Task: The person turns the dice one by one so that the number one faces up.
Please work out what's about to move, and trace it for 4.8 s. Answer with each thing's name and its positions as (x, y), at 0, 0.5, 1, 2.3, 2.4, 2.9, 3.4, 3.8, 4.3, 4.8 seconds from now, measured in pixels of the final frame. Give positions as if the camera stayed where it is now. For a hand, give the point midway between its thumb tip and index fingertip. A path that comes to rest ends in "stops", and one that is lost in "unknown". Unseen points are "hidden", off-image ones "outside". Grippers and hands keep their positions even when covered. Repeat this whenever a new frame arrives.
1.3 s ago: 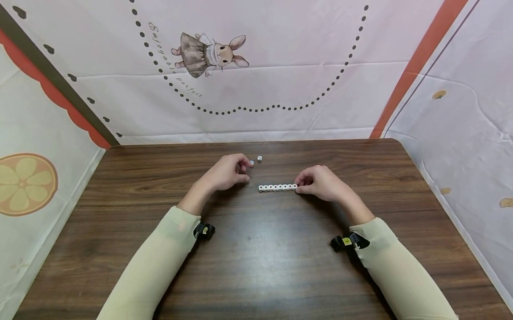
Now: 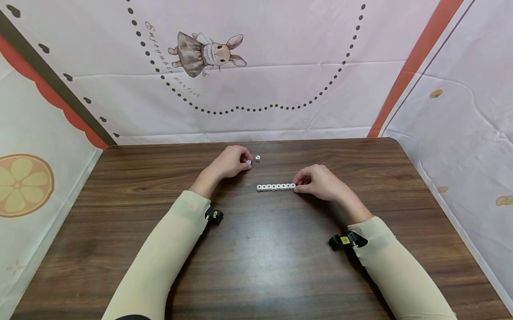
small white die: (248, 162) (245, 163) (239, 166) (236, 168) (235, 167) (235, 168) (232, 170) (230, 173) stops
left hand: (247, 164) (242, 165) (235, 167) (235, 169) (235, 169) (233, 169) (228, 171) (226, 174) (225, 177) (229, 176)

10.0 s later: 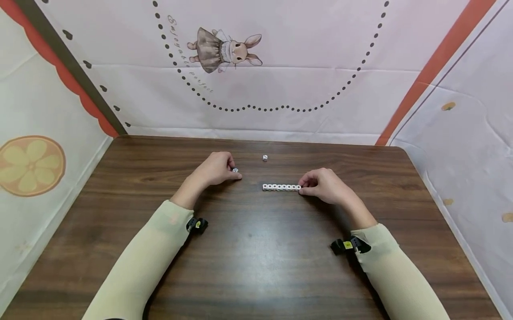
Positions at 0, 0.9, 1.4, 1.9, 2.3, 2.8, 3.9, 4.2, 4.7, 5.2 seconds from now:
small white die: (236, 170) (236, 169) (237, 169) (236, 172) (235, 172) (236, 172) (251, 182) (256, 184) (260, 186) (260, 186)
left hand: (233, 172) (233, 171) (233, 171) (232, 173) (232, 174) (232, 174) (245, 183) (250, 186) (255, 189) (255, 189)

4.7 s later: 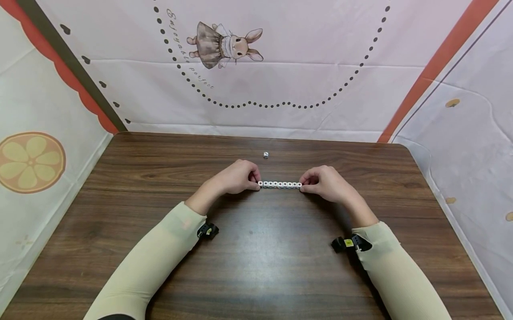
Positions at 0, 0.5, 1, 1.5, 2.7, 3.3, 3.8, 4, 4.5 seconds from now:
small white die: (265, 155) (265, 155) (265, 155) (265, 155) (264, 157) (255, 158) (247, 163) (244, 165) (242, 166)
left hand: (256, 186) (256, 187) (253, 173) (257, 157) (263, 159) (252, 159) (243, 164) (240, 166) (238, 167)

